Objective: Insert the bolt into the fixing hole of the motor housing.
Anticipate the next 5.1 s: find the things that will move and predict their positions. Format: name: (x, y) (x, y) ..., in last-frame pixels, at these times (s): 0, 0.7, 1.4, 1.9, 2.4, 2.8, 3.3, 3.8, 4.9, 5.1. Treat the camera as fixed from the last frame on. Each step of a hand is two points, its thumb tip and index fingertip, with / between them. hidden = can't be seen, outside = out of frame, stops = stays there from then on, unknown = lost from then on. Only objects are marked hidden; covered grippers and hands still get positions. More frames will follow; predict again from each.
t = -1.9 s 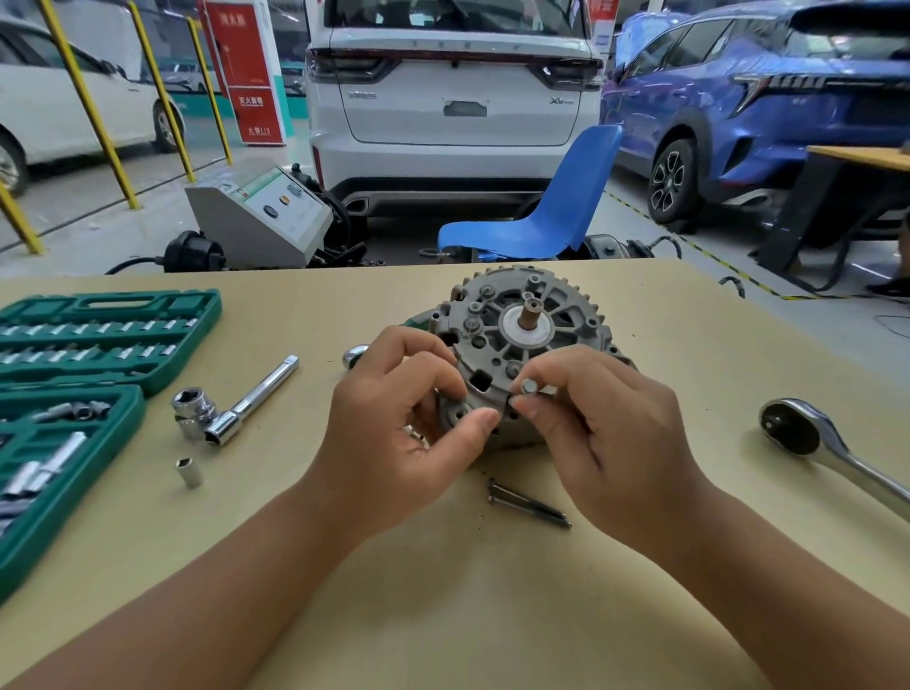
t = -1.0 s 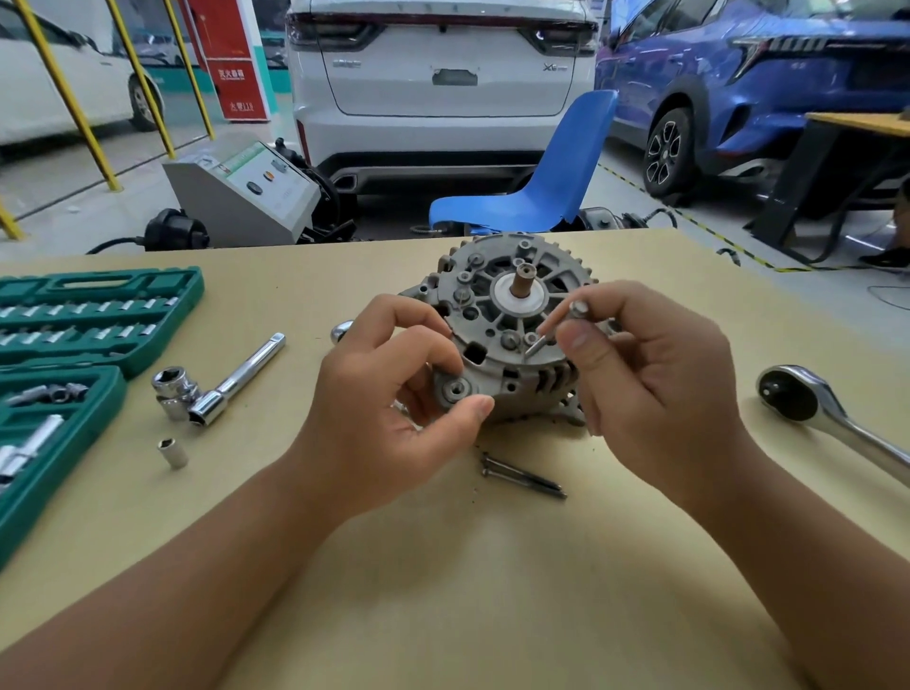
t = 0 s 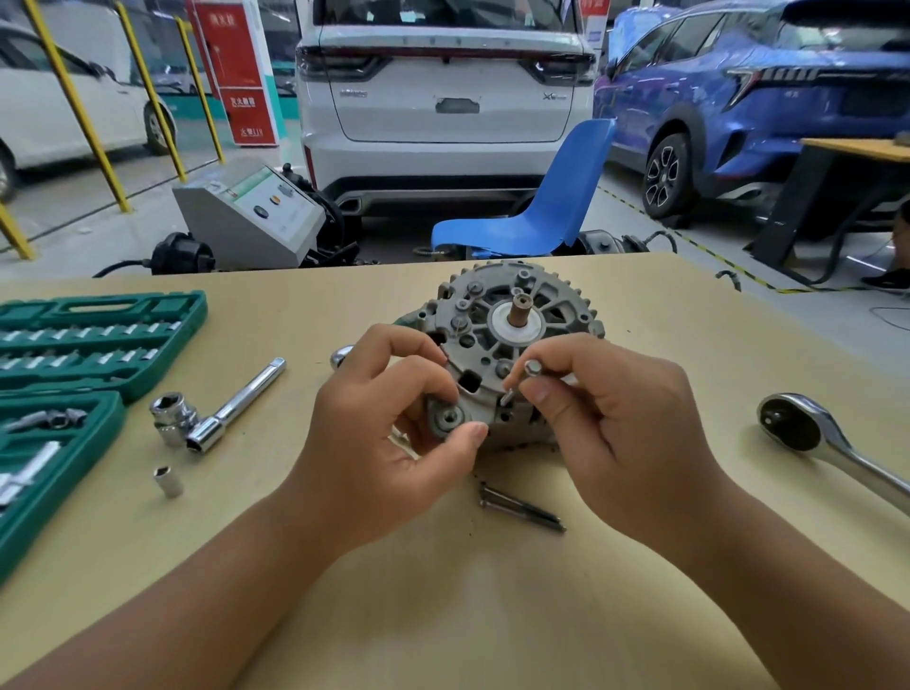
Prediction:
grey metal motor housing (alternator): (506, 349) (506, 346) (512, 356) (512, 360) (511, 358) (526, 356) (534, 338) (533, 332) (540, 318) (537, 319)
long hex-head bolt: (520, 383) (512, 388) (644, 304) (681, 350) (630, 350) (640, 338) (655, 318) (675, 293) (566, 280) (566, 279)
left hand: (475, 421)/(449, 404) (481, 421)/(451, 406) (445, 366)/(408, 341) (455, 375)/(455, 352) (453, 371)/(445, 351) (469, 369)/(470, 373) (501, 287)/(466, 356) (505, 260)/(482, 328) (575, 295)/(533, 252) (566, 293)/(538, 251)
right hand: (542, 366)/(522, 370) (520, 377)/(516, 378) (625, 301)/(623, 287) (668, 318)/(666, 339) (630, 347)/(635, 353) (621, 307)/(625, 327) (604, 339)/(603, 303) (675, 245)/(645, 234) (572, 234)/(599, 248) (578, 234)/(596, 241)

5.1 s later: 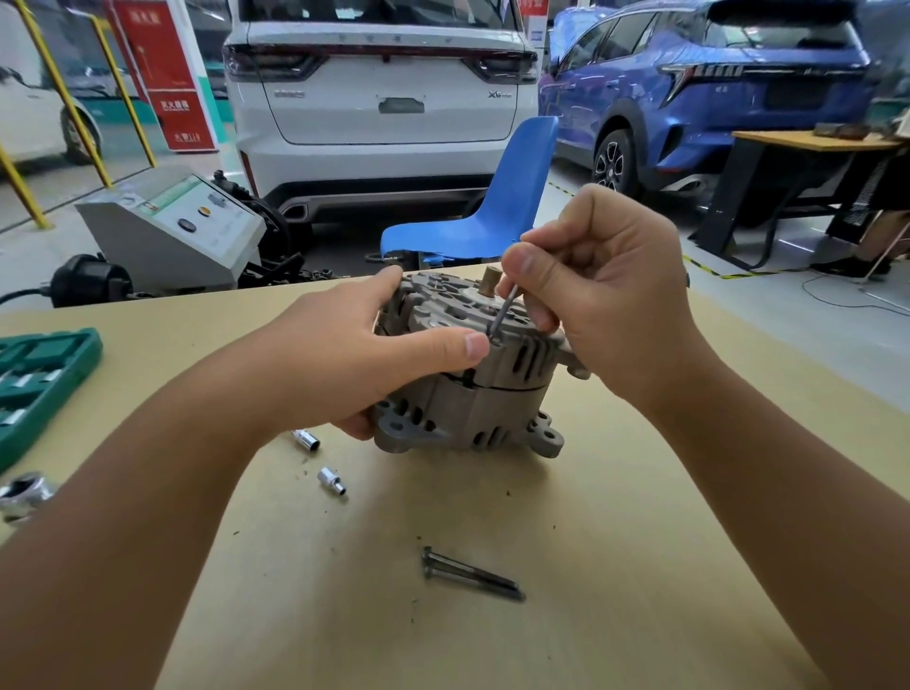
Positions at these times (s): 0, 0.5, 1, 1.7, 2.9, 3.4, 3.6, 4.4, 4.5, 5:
grey metal motor housing (alternator): (469, 363) (465, 365) (462, 366) (462, 361) (467, 366) (466, 371) (468, 379) (452, 388) stops
long hex-head bolt: (506, 303) (504, 303) (504, 300) (509, 302) (629, 314) (600, 325) (585, 331) (497, 365) (488, 370) (490, 391)
left hand: (499, 332)/(465, 277) (487, 343)/(422, 257) (486, 345)/(420, 256) (487, 340)/(449, 249) (434, 293)/(432, 276) (415, 332)/(413, 277) (397, 384)/(409, 298) (406, 379)/(430, 326) (406, 381)/(432, 331) (407, 367)/(425, 336)
right hand: (515, 251)/(537, 258) (505, 252)/(541, 260) (504, 249)/(543, 259) (503, 249)/(549, 264) (619, 268)/(610, 275) (532, 321)/(554, 339) (521, 337)/(565, 339) (517, 297)/(540, 285) (501, 318)/(540, 311) (491, 341)/(540, 331)

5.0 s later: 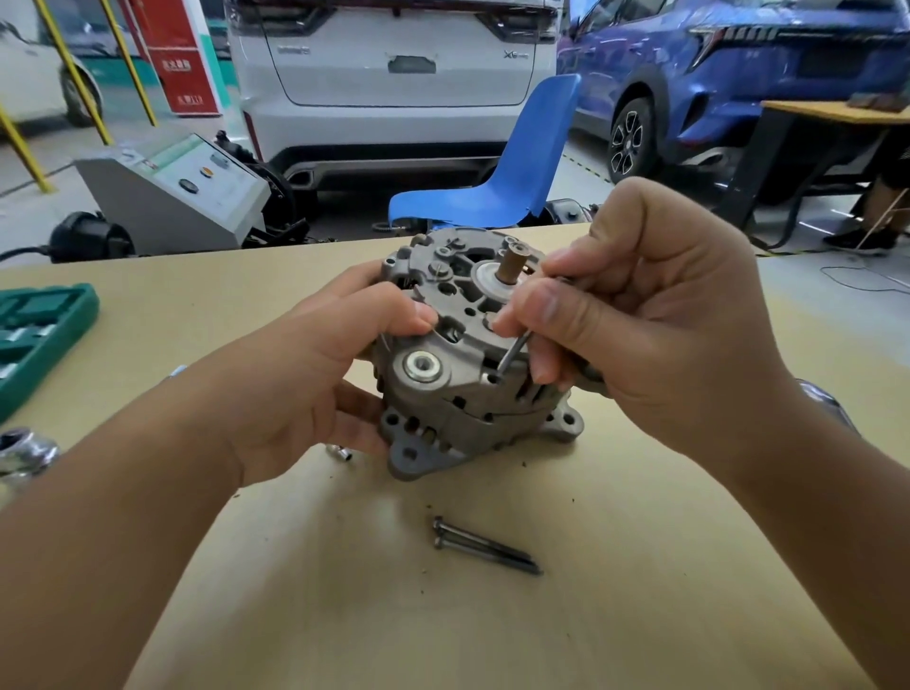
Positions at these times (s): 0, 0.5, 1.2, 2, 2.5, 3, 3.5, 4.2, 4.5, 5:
grey metal motor housing (alternator): (472, 349) (473, 348) (474, 348) (478, 328) (477, 325) (477, 322) (476, 321) (480, 317) (485, 323) (490, 338)
long hex-head bolt: (518, 346) (508, 359) (508, 358) (496, 277) (501, 277) (497, 269) (500, 275) (492, 279) (531, 459) (531, 459)
left hand: (422, 321)/(441, 292) (421, 314)/(438, 297) (424, 341)/(446, 308) (437, 213)/(463, 279) (445, 221)/(457, 277) (452, 203)/(444, 215) (489, 301)/(436, 216) (513, 408)/(430, 190) (464, 406)/(449, 250) (450, 432)/(435, 314)
right hand: (520, 289)/(579, 277) (497, 302)/(556, 297) (520, 344)/(518, 335) (514, 251)/(506, 260) (511, 256)/(507, 266) (503, 244)/(506, 262) (495, 231)/(493, 250) (476, 235)/(498, 253) (593, 191)/(586, 227) (560, 296)/(549, 262)

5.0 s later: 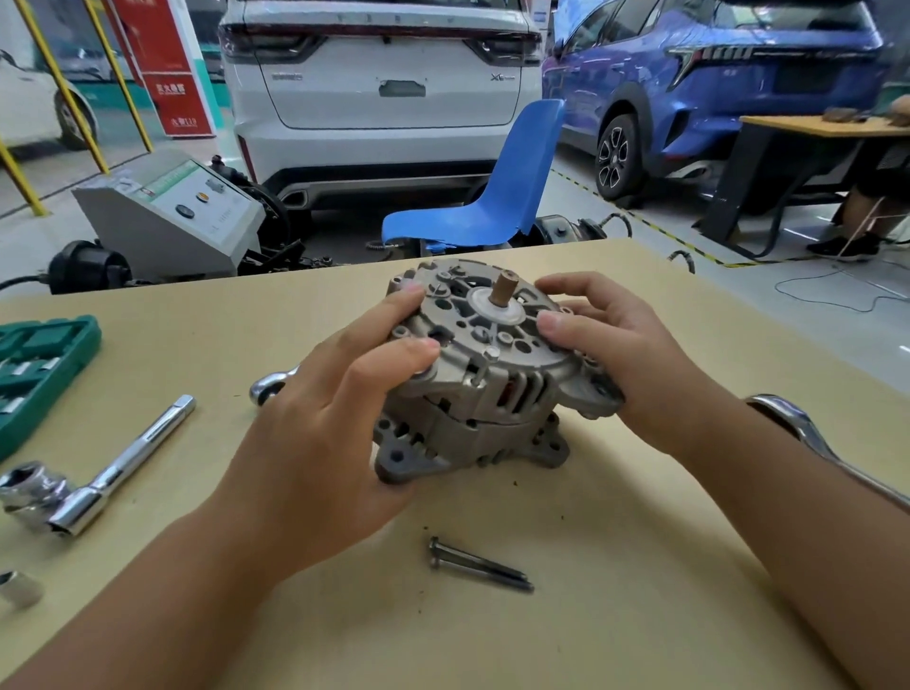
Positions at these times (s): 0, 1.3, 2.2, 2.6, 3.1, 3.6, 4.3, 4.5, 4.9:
grey metal motor housing (alternator): (479, 367) (515, 337) (536, 354) (527, 355) (495, 341) (494, 324) (509, 299) stops
long hex-head bolt: (482, 368) (482, 368) (482, 368) (482, 368) (432, 417) (441, 370) (453, 307) (456, 306) (462, 304)
left hand: (443, 458)/(426, 348) (484, 381)/(464, 323) (517, 464)/(450, 276) (518, 438)/(429, 446) (454, 413)/(426, 430) (435, 381)/(416, 415) (453, 298)/(453, 300) (460, 276)/(427, 311) (447, 292)/(453, 300)
right hand: (544, 325)/(533, 292) (588, 444)/(560, 251) (621, 260)/(544, 262) (566, 319)/(553, 259) (511, 308)/(547, 212) (511, 262)/(531, 209) (520, 244)/(533, 245) stops

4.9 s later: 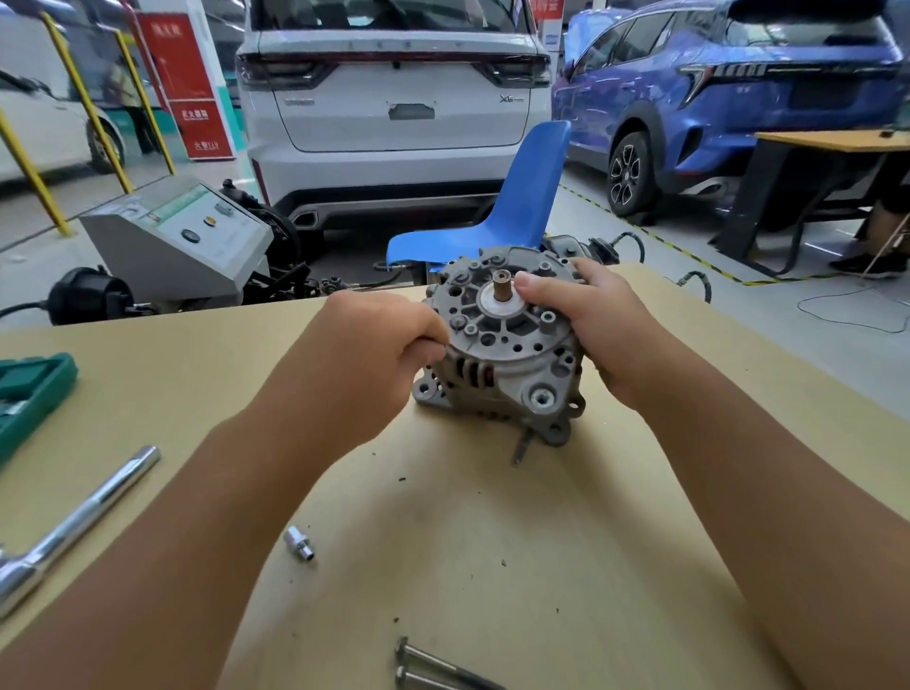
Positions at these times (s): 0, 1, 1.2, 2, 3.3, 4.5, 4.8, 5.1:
long hex-head bolt: (449, 349) hidden hidden hidden (447, 360) (449, 365) stops
left hand: (431, 338)/(437, 346) (364, 324)/(395, 343) (401, 316)/(408, 353) (385, 274)/(407, 257) (439, 337)/(437, 330) (444, 344)/(444, 339) (442, 345)/(442, 345) (453, 353)/(445, 349)
right hand: (513, 284)/(524, 279) (499, 400)/(557, 260) (534, 403)/(578, 255) (538, 373)/(566, 294) (534, 379)/(555, 320) (525, 371)/(553, 322) (522, 370)/(552, 317) (525, 374)/(545, 324)

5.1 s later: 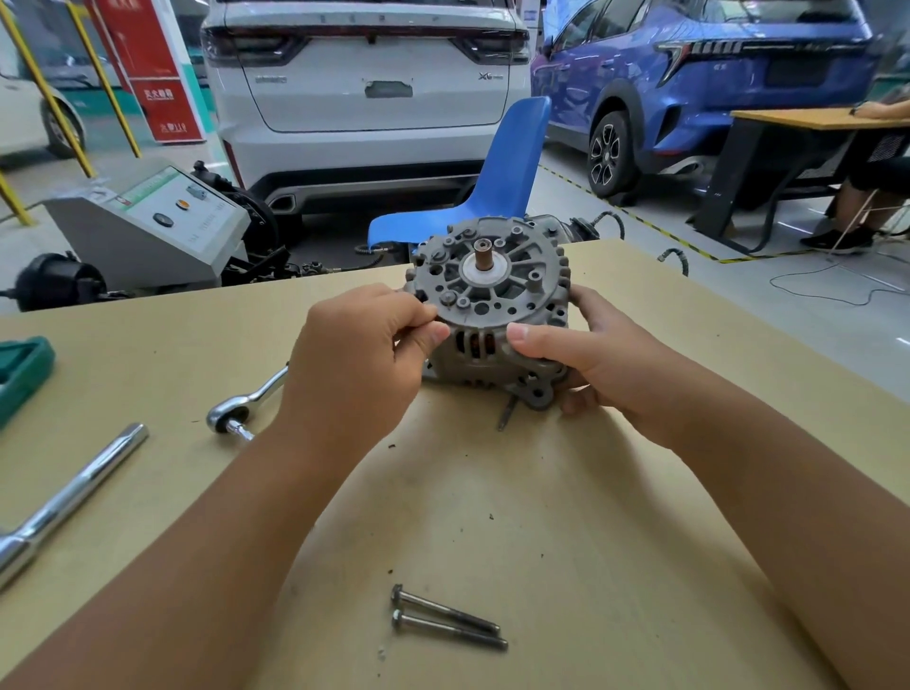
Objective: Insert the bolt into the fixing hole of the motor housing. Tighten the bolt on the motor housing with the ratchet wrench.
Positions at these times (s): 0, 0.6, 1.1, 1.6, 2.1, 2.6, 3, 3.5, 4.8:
grey metal motor housing (alternator): (486, 307) (489, 305) (491, 307) (490, 305) (500, 356) (505, 370) (503, 372) (473, 345) (454, 356)
long hex-head bolt: (434, 326) (480, 496) stops
small ratchet wrench with green handle: (266, 388) (266, 388) (266, 388) (266, 388) (266, 388) (266, 388) (266, 388) (266, 388) (179, 179)
left hand: (437, 320)/(429, 317) (418, 290)/(442, 328) (429, 330)/(424, 312) (418, 399)/(405, 316) (416, 487)/(443, 372) (451, 472)/(416, 267) (485, 417)/(449, 281) (426, 329)/(441, 332) (220, 214)/(220, 225)
right hand: (508, 337)/(526, 292) (527, 323)/(514, 303) (557, 357)/(529, 291) (570, 394)/(535, 274) (588, 475)/(541, 273) (616, 474)/(532, 308) (591, 466)/(529, 329) (567, 393)/(508, 355) (619, 256)/(600, 261)

